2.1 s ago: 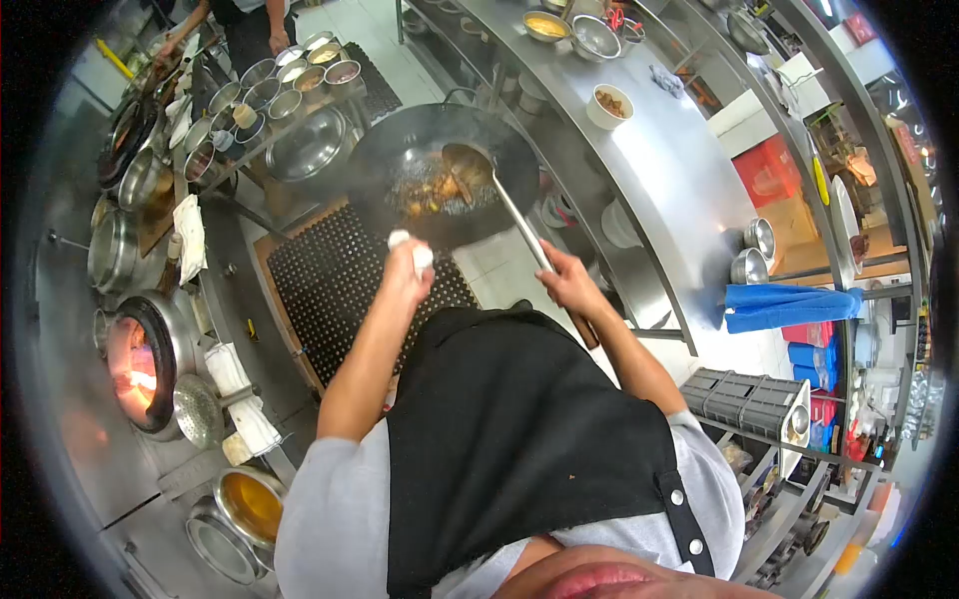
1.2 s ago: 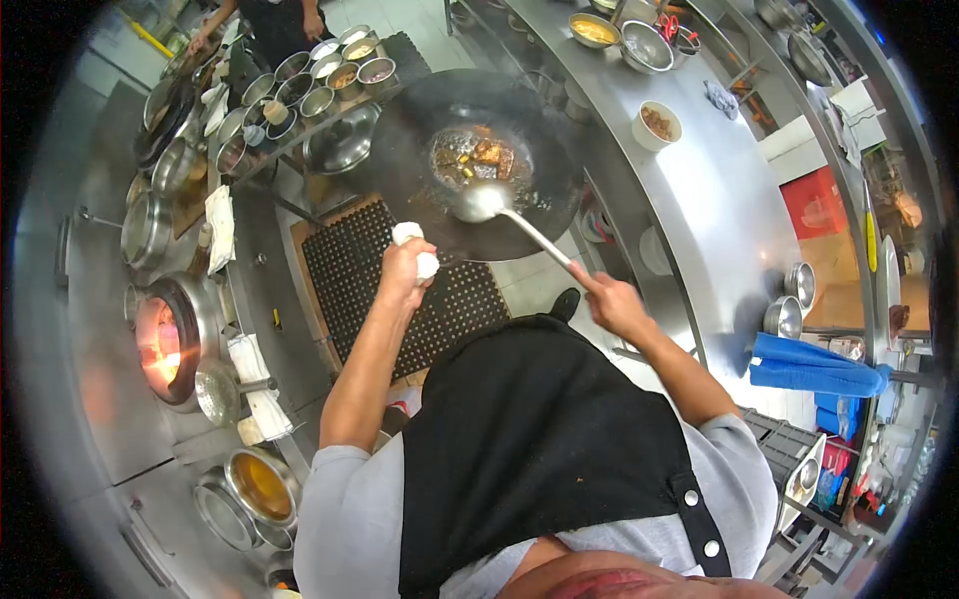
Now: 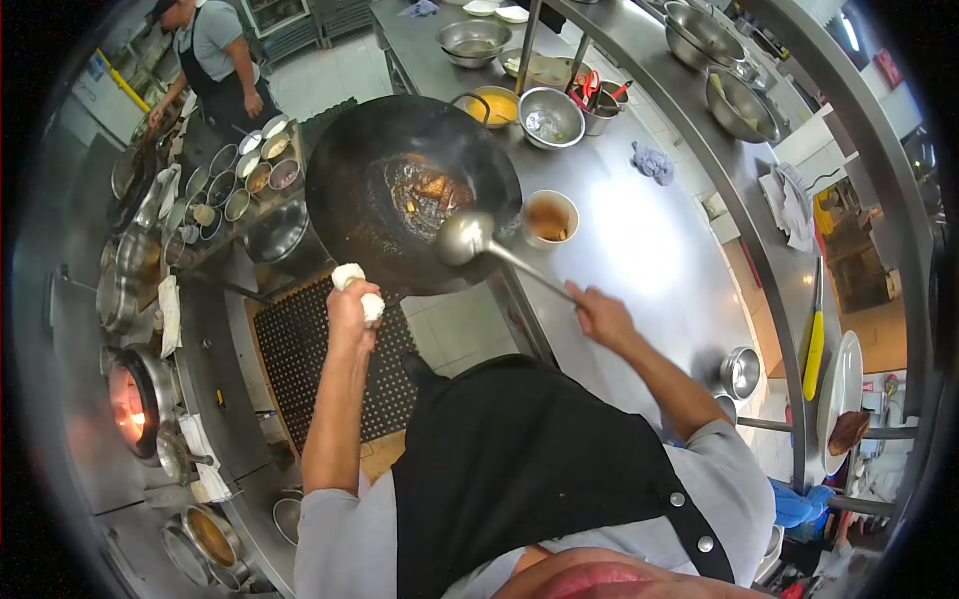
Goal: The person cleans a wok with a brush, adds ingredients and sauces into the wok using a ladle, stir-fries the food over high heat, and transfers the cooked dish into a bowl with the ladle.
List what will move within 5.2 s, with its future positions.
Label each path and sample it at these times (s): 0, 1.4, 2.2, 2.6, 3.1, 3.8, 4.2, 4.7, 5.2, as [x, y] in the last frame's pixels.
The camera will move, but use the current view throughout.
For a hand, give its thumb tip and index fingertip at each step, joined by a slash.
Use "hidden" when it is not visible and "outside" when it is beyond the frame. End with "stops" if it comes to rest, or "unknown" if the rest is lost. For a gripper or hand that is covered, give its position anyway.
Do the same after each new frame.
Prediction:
large black wok: [414, 195] [461, 157] [448, 151] [466, 133] [458, 143] [438, 154] [448, 131] [449, 155] [376, 238]
long steel ladle with wooden handle: [524, 268] [615, 242] [567, 243] [501, 152] [625, 231] [569, 235] [522, 164] [613, 255] [436, 306]
folded white cloth: [360, 291] [415, 238] [390, 236] [402, 225] [412, 222] [386, 239] [402, 231] [410, 248] [353, 357]
left hand: [369, 280]/[368, 280] [426, 227]/[420, 229] [403, 226]/[396, 227] [416, 216]/[409, 217] [423, 210]/[417, 213] [398, 229]/[390, 225] [416, 221]/[404, 217] [422, 238]/[415, 239] [360, 347]/[360, 342]
right hand: [580, 306]/[565, 276] [659, 293]/[651, 263] [606, 283]/[594, 252] [546, 207]/[538, 170] [672, 275]/[660, 244] [612, 275]/[601, 245] [564, 221]/[559, 185] [632, 305]/[629, 276] [432, 311]/[423, 267]

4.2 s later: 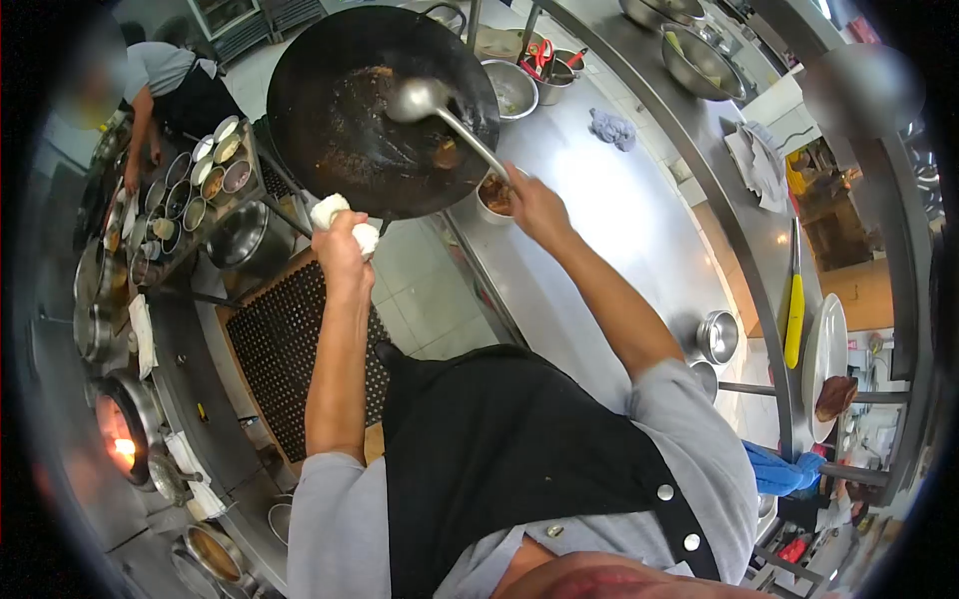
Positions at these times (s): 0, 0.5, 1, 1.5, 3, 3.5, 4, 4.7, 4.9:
large black wok: [384, 114] [389, 137] [344, 224] [210, 308] [102, 434] [107, 439] stops
long steel ladle with wooden handle: [469, 139] [571, 226] [386, 297] [255, 349] [81, 337] [80, 384] [78, 332] [79, 393] [94, 408]
folded white cloth: [346, 223] [358, 238] [314, 357] [229, 420] [120, 451] [122, 453] [127, 456] [132, 453] [139, 470]
left hand: [359, 211]/[347, 208] [369, 227]/[363, 229] [319, 346]/[319, 341] [231, 416]/[231, 410] [116, 447]/[119, 448] [116, 449]/[119, 448] [123, 450]/[125, 452] [125, 458]/[132, 453] [132, 470]/[138, 469]
right hand: [517, 195]/[509, 157] [595, 277]/[590, 247] [383, 302]/[369, 258] [119, 351]/[120, 328] [83, 342]/[85, 342] [81, 376]/[83, 375] [85, 340]/[82, 336] [77, 380]/[81, 381] [90, 390]/[93, 395]

